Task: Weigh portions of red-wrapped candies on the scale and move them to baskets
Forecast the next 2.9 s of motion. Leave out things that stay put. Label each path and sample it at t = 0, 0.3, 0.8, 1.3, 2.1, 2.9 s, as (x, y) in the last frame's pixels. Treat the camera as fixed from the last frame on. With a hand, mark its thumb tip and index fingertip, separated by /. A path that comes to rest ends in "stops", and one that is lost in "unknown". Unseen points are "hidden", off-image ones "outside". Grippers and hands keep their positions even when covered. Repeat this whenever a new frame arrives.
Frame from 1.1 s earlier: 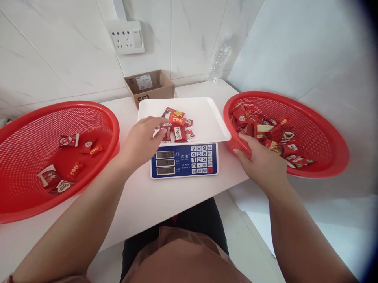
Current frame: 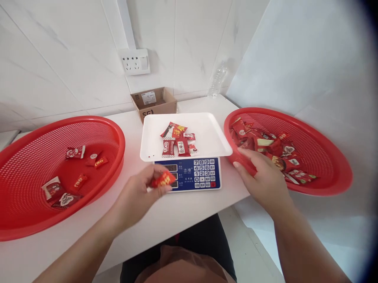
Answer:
small red candy with yellow lettering: (164, 180) (177, 216) (177, 215) (182, 204) (180, 138) (180, 139)
left hand: (171, 183)/(167, 177) (180, 222)/(177, 215) (182, 219)/(177, 231) (184, 202)/(181, 224) (171, 148)/(171, 138) (163, 142)/(166, 140)
right hand: (235, 163)/(233, 151) (176, 220)/(173, 212) (176, 212)/(185, 219) (184, 191)/(189, 204) (189, 134)/(183, 127) (179, 127)/(174, 125)

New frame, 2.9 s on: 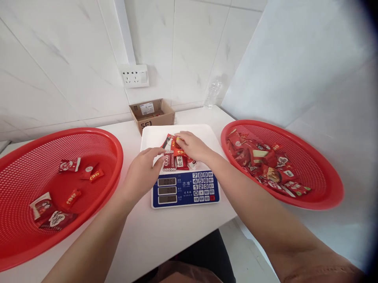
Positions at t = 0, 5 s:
right hand: (178, 140)/(173, 137) (175, 159)/(172, 150)

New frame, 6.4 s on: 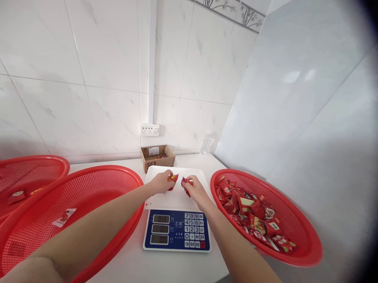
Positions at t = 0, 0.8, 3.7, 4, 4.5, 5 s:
bunch of red and yellow wrapped candies: (173, 180) (107, 167) stops
bunch of dark red and white candies: (187, 185) (123, 209) hidden hidden hidden hidden
large orange-red snack packet: hidden hidden (226, 187) (231, 177) (183, 182) (177, 179)
left hand: (176, 182)/(174, 178) (122, 246)/(130, 214) (166, 224)/(170, 202) (178, 222)/(179, 201) (181, 178)/(178, 177) (173, 172)/(165, 175)
right hand: (184, 182)/(185, 181) (127, 206)/(123, 191) (227, 197)/(222, 186) (238, 184)/(232, 172) (191, 186)/(184, 172) (184, 176)/(183, 175)

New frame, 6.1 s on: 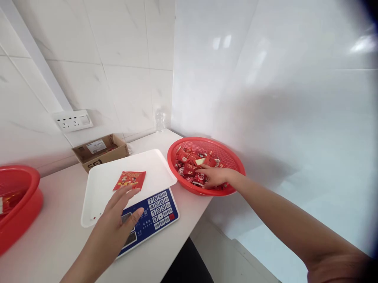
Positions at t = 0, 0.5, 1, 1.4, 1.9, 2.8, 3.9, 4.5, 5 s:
red polka-dot candy packet: hidden hidden hidden (182, 168) (165, 153) (145, 184) (135, 196) stops
small red and gold candy: hidden hidden hidden hidden (153, 163) (120, 199) stops
left hand: (139, 207)/(138, 190) (144, 217)/(144, 201) (140, 218)/(141, 202) (137, 219)/(140, 202) (136, 198)/(134, 181) (118, 195)/(121, 191) (112, 202)/(115, 190) (117, 211)/(119, 196) (119, 215)/(120, 200)
right hand: (204, 189)/(196, 172) (201, 165)/(195, 153) (180, 182)/(178, 171) (185, 176)/(179, 169) (158, 165)/(157, 159) (141, 176)/(143, 180) (168, 165)/(165, 162) (178, 177)/(175, 168) (178, 170)/(177, 169)

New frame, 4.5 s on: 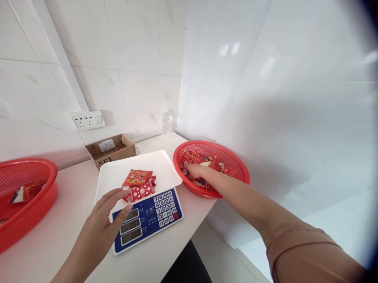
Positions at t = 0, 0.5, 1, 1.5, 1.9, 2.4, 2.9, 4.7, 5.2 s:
white candy packet with red edges: hidden hidden (167, 162) (93, 182) (100, 236) outside outside hidden hidden
small red candy with yellow lettering: hidden hidden (174, 170) (147, 178) (138, 185) stops
left hand: (128, 204)/(129, 191) (130, 207)/(130, 195) (144, 193)/(143, 178) (91, 184)/(92, 182) (95, 240)/(97, 234) outside/(152, 277) (144, 281)/outside (86, 216)/(78, 194) unknown
right hand: (183, 178)/(180, 169) (183, 171)/(182, 170) (169, 168)/(166, 163) (144, 174)/(140, 171) (148, 187)/(142, 181) outside outside (162, 185)/(161, 171) (188, 191)/(188, 177)

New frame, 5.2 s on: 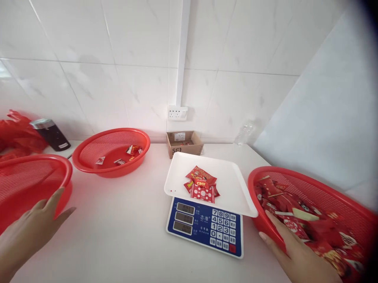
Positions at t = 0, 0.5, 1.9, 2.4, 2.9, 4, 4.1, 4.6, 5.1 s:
red plastic mesh basket: (112, 153) (112, 153) (52, 154) (54, 174) stops
red plastic mesh basket: (31, 189) (65, 232) (95, 196) hidden hidden (119, 166) stops
red polka-dot candy packet: (203, 193) (203, 193) (203, 193) (203, 193) (203, 193) (163, 149) (149, 152) (121, 169) (121, 169)

